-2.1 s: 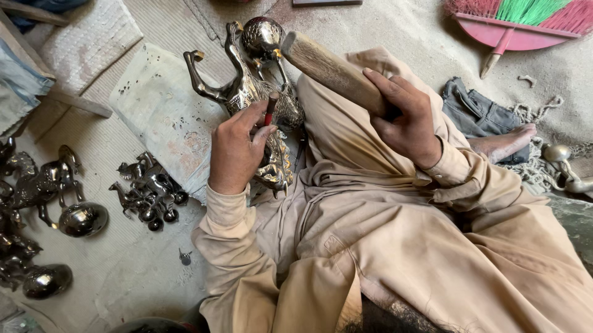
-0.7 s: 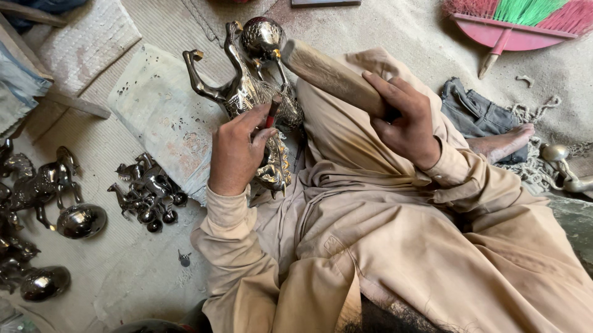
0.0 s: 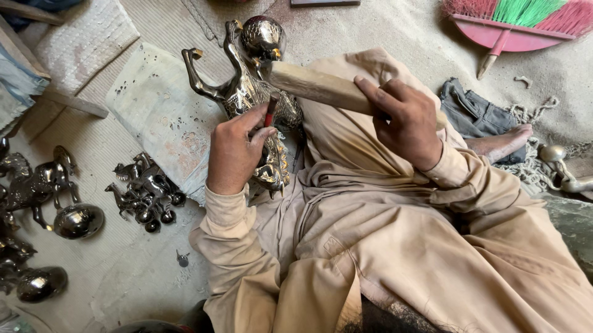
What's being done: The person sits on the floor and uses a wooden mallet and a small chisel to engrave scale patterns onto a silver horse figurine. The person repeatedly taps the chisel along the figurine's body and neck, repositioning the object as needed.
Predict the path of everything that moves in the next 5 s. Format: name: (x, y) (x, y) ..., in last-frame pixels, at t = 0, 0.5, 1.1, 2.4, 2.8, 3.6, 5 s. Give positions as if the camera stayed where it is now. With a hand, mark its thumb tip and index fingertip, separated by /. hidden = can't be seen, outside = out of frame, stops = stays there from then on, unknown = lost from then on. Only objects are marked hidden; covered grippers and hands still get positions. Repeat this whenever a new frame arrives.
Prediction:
wooden stick mallet: (352, 94) (352, 92) (350, 96) (346, 99) (348, 99) (359, 80) (353, 103)
left hand: (275, 129)/(269, 101) (274, 131)/(272, 104) (275, 132)/(269, 103) (276, 133)/(274, 106) (279, 134)/(275, 107) (279, 136)/(278, 105) (283, 136)/(280, 108)
right hand: (376, 106)/(359, 81) (377, 115)/(369, 77) (377, 109)/(361, 78) (375, 111)/(357, 86) (378, 117)/(361, 85) (375, 117)/(379, 78) (373, 133)/(363, 94)

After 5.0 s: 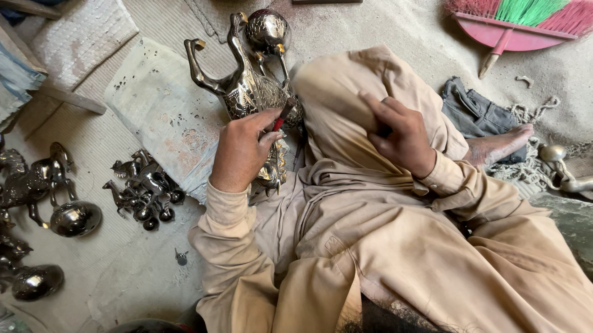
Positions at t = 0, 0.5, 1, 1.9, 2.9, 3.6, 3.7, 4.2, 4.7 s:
wooden stick mallet: (352, 104) (352, 109) (352, 106) (361, 95) (352, 112) (357, 116) (362, 110) (350, 117) (356, 116)
left hand: (283, 136)/(280, 108) (283, 137)/(281, 111) (283, 137)/(280, 111) (283, 140)/(281, 114) (281, 142)/(281, 117) stops
right hand: (373, 134)/(363, 95) (377, 128)/(363, 96) (380, 132)/(367, 95) (377, 132)/(379, 96) (377, 138)/(362, 103) (380, 142)/(368, 104) (379, 142)/(375, 101) (381, 144)/(363, 109) (380, 142)/(365, 102)

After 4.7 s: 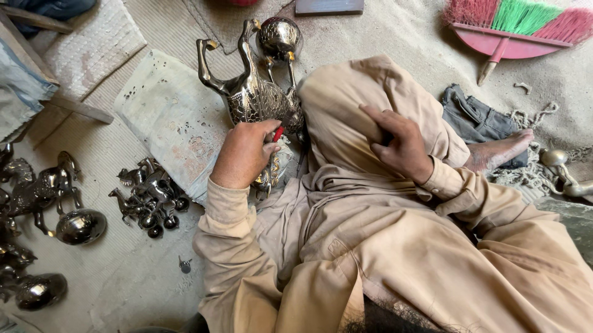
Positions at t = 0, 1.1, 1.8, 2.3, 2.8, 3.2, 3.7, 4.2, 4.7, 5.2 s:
wooden stick mallet: (354, 118) (384, 99) (367, 104) (370, 92) (354, 99) (362, 96) (385, 117) (398, 131) (392, 119) (363, 119)
small red-banded chisel: (279, 132) (348, 192) (318, 197) (318, 193) (290, 190) (316, 178) (328, 179) (324, 182) (323, 181) (313, 181)
engraved silver horse figurine on ball base: (260, 104) (335, 141) (327, 156) (326, 152) (331, 152) (315, 156) (309, 155) stops
left hand: (280, 148)/(280, 122) (349, 201)/(352, 192) (322, 205)/(330, 199) (322, 202)/(330, 194) (296, 190)/(292, 180) (327, 186)/(316, 169) (337, 184)/(324, 163) (333, 184)/(323, 163) (331, 185)/(322, 171) (325, 187)/(316, 172)
right hand: (378, 144)/(363, 105) (379, 127)/(378, 108) (359, 116)/(364, 118) (353, 118)/(359, 105) (343, 114)/(351, 112) (376, 132)/(365, 98) (401, 126)/(371, 90) (409, 111)/(379, 113) (409, 107)/(376, 90) (376, 114)/(339, 91)

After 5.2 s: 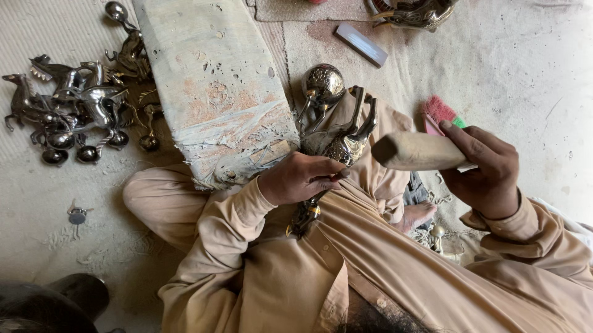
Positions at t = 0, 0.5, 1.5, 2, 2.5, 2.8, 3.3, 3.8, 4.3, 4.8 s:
wooden stick mallet: (434, 153) (420, 150) (427, 142) (436, 136) (424, 132) (411, 120) (401, 112) (405, 125) (416, 128) (427, 131)
small red-banded chisel: (334, 177) (330, 176) (330, 179) (329, 175) (327, 174) (326, 170) (323, 171) (323, 173) (321, 171) (323, 177)
engraved silver horse figurine on ball base: (341, 153) (336, 147) (342, 166) (345, 164) (346, 163) (346, 156) (345, 155) (344, 159) (342, 162) (341, 168)
left hand: (337, 187)/(349, 170) (336, 187)/(347, 163) (335, 185)/(342, 170) (336, 186)/(333, 175) (333, 185)/(329, 177) (333, 182)/(331, 169) (331, 182)/(322, 172) (330, 183)/(322, 174) (328, 180)/(323, 173) (331, 183)/(328, 175)
right hand: (437, 154)/(443, 121) (430, 146)/(420, 123) (424, 140)/(412, 124) (431, 135)/(410, 119) (421, 132)/(405, 113) (417, 121)/(405, 97) (427, 119)/(414, 87) (411, 122)/(395, 105) (410, 129)/(388, 117) (413, 127)/(390, 122)

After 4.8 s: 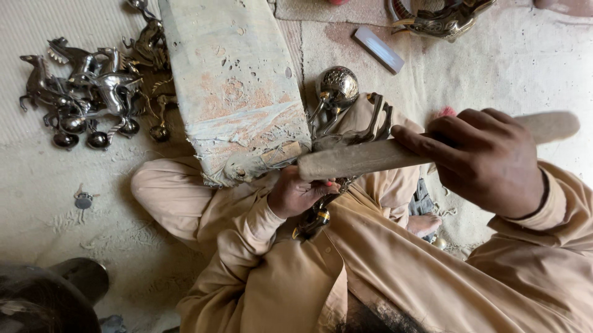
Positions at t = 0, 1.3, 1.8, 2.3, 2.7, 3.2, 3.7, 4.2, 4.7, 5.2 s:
wooden stick mallet: (437, 146) (441, 143) (429, 146) (411, 142) (432, 146) (419, 140) (431, 146) (435, 141) (421, 137) (423, 143)
right hand: (424, 141)/(401, 135) (425, 141)/(402, 129) (423, 136)/(405, 125) (423, 135)/(414, 118) (423, 140)/(406, 128) (426, 141)/(419, 122) (423, 145)/(401, 135) (425, 137)/(402, 126) (422, 131)/(412, 117) (417, 144)/(403, 131)

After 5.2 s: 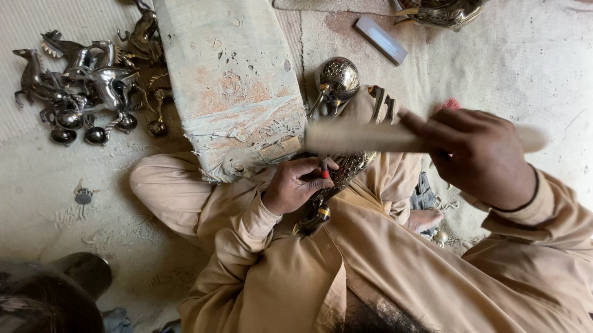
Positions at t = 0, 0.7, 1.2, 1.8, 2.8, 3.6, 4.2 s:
wooden stick mallet: (424, 138) (432, 140) (412, 125) (417, 133) (411, 133) (411, 115) (417, 110)
left hand: (332, 184)/(333, 168) (333, 185)/(332, 169) (332, 183)/(333, 165) (332, 184)/(332, 165) (329, 182)/(325, 169) (327, 179)/(324, 164) (325, 178)/(321, 167)
right hand: (418, 139)/(403, 125) (424, 138)/(404, 127) (425, 130)/(416, 108) (421, 133)/(406, 116) (410, 132)/(387, 123) (405, 118)/(388, 100) (401, 109)/(377, 101)

